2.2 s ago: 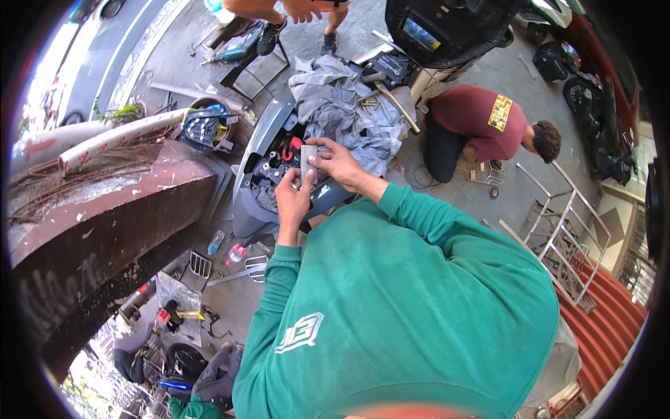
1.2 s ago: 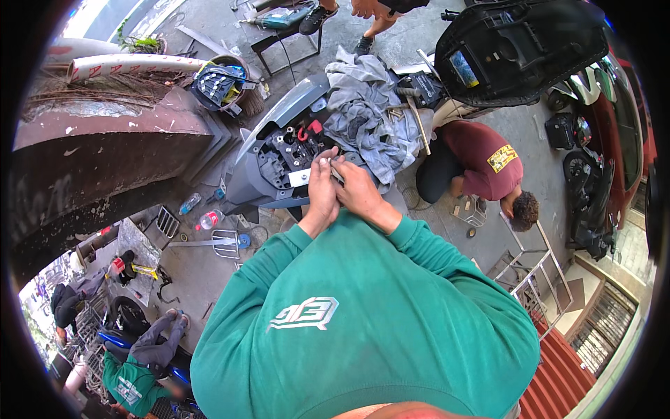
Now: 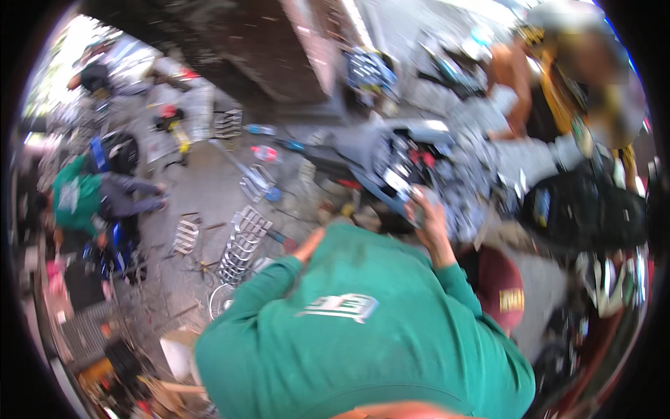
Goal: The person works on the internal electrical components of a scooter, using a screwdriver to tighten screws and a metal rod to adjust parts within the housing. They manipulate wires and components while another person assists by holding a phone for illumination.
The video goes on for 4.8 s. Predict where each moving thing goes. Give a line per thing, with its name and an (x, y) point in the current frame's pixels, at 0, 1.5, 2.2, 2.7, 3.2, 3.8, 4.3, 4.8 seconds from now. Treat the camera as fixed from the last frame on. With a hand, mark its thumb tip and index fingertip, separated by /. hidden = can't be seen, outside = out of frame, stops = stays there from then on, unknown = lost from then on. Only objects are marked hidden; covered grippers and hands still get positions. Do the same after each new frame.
flat metal plate with two holes: (418, 213) (409, 180) (440, 197) (434, 195) (426, 170) (407, 183) (402, 156) (351, 170)
left hand: (330, 243)/(331, 234) (400, 166)/(414, 173) (397, 142)/(399, 129) (385, 144)/(387, 131) (386, 151)/(389, 136) (398, 196)/(400, 183) (400, 157)/(396, 158) (344, 169)/(347, 167)
right hand: (417, 193)/(412, 190) (399, 172)/(405, 166) (436, 188)/(431, 185) (436, 187)/(430, 185) (425, 164)/(423, 158) (416, 177)/(409, 168) (432, 178)/(423, 170) (424, 161)/(424, 160)

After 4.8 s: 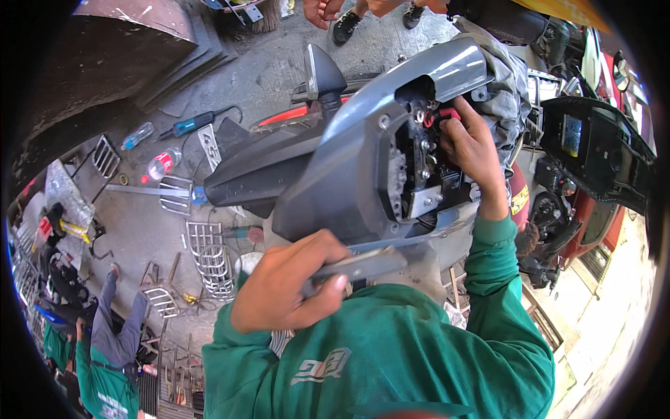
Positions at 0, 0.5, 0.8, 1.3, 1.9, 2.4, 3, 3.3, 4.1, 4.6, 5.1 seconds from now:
flat metal plate with two holes: (356, 268) (282, 285) (248, 228) (288, 174) (276, 196) (354, 187) (379, 147) (396, 156) (406, 132) (409, 119) (401, 121)
left hand: (341, 277)/(338, 259) (275, 290)/(268, 257) (271, 237)/(243, 212) (301, 211)/(274, 178) (298, 226)/(261, 180) (367, 202)/(333, 189) (382, 160)/(362, 149) (392, 171)/(376, 157) (408, 150)/(395, 122) (400, 134)/(397, 109) (396, 136)/(386, 115)
right hand: (444, 120)/(435, 110) (439, 115)/(441, 98) (450, 123)/(441, 98) (448, 125)/(440, 94) (452, 126)/(447, 109) (447, 115)/(443, 115) (418, 123)/(415, 121) (430, 113)/(430, 113) (411, 89)/(411, 89) (404, 100)/(397, 93) (399, 105)/(391, 100)

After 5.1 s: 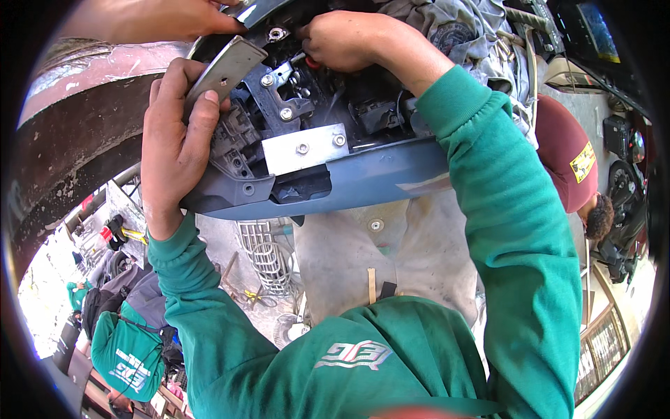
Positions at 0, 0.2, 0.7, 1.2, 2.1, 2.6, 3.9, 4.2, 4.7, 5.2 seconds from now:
flat metal plate with two holes: (225, 73) (223, 74) (215, 78) (195, 76) (199, 136) (347, 208) (363, 212) (325, 214) (477, 176) (416, 69)
left hand: (209, 92)/(208, 77) (209, 93)/(209, 78) (196, 95)/(200, 83) (177, 104)/(177, 74) (190, 166)/(184, 147) (156, 127)/(163, 115) (313, 46)/(328, 56) (190, 35)/(194, 48) (296, 88)/(297, 46) (358, 89)/(321, 41)
right hand: (319, 56)/(318, 55) (312, 56)/(305, 52) (322, 52)/(328, 56) (349, 52)/(343, 48) (348, 41)/(339, 11) (410, 173)/(353, 179) (420, 236)/(372, 192) (398, 239)/(329, 198) (513, 130)/(463, 168) (402, 84)/(374, 74)

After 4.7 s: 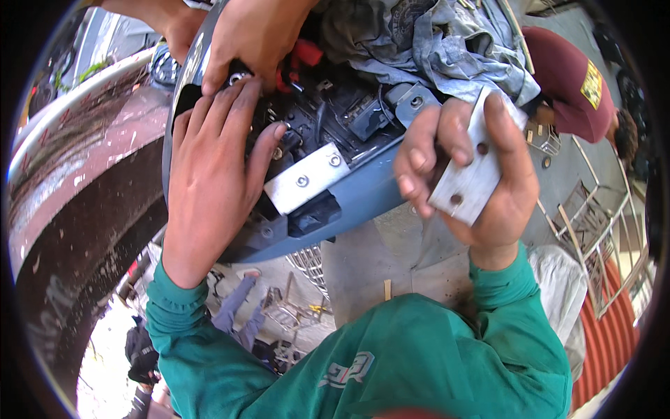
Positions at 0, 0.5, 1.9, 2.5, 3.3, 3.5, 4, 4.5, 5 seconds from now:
flat metal plate with two holes: (476, 159) (384, 60) (298, 78) (329, 62) (471, 202) (475, 330) (388, 309) (296, 290) (225, 243)
left hand: (273, 126)/(255, 87) (335, 100)/(280, 68) (314, 126)/(289, 69) (314, 128)/(293, 70) (320, 100)/(296, 74) (383, 266)/(417, 243) (391, 317)/(403, 298) (293, 310)/(303, 302) (224, 280)/(230, 279)
right hand: (502, 93)/(458, 156) (368, 85)/(339, 84) (336, 90)/(302, 66) (378, 88)/(378, 73) (470, 202)/(434, 176) (473, 325)/(465, 300) (372, 349)/(359, 321) (283, 295)/(293, 288) (218, 258)/(216, 246)

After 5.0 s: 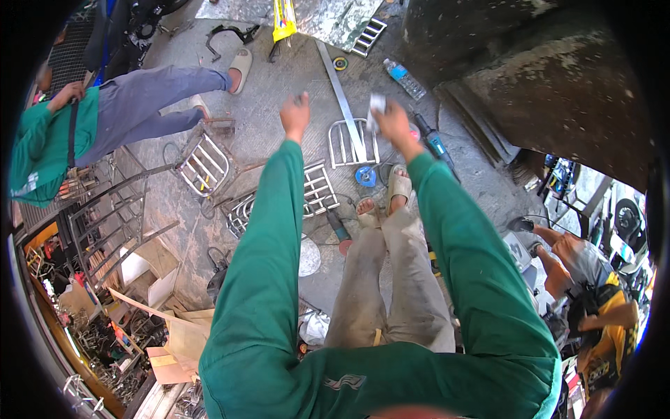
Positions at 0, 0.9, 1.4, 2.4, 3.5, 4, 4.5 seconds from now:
flat metal plate with two holes: (375, 113) (360, 45) (351, 13) hidden hidden hidden hidden
thin metal rod: hidden hidden hidden (500, 360) (514, 376) (524, 363) (534, 350)
left hand: (308, 93)/(301, 99) (288, 40)/(282, 42) (291, 39)/(280, 43) (446, 365)/(436, 359) outside unknown
right hand: (372, 111)/(383, 106) (396, 104)/(399, 99) (422, 166)/(424, 160) (518, 355)/(528, 336) (539, 363)/(538, 356) (542, 352)/(539, 348) (544, 349)/(541, 343)

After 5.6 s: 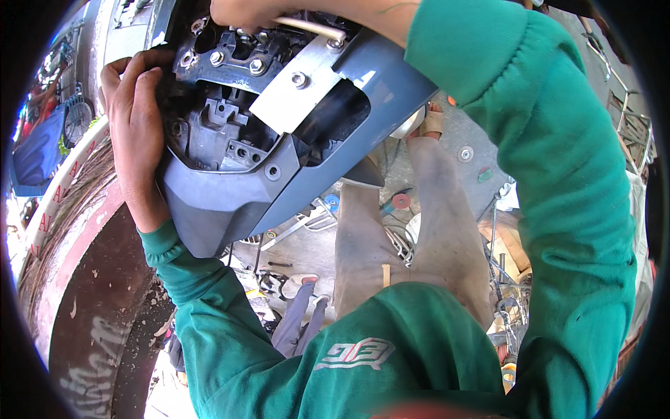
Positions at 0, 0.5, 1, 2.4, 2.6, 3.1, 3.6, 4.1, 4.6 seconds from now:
thin metal rod: (306, 25) (304, 0) outside outside outside (240, 54) (206, 203) (225, 202) (195, 186)
left hand: (150, 71)/(162, 54) (147, 80)/(158, 61) (139, 89)/(148, 64) (200, 25)/(223, 20) (204, 15)/(225, 10) (122, 131)/(129, 130) (119, 144)/(164, 169) (145, 130)/(193, 156) (132, 150)/(179, 175)
right hand: (220, 19)/(208, 13) (257, 12)/(252, 19) outside outside outside (289, 91)/(272, 52) outside (266, 2)/outside (253, 13)/outside

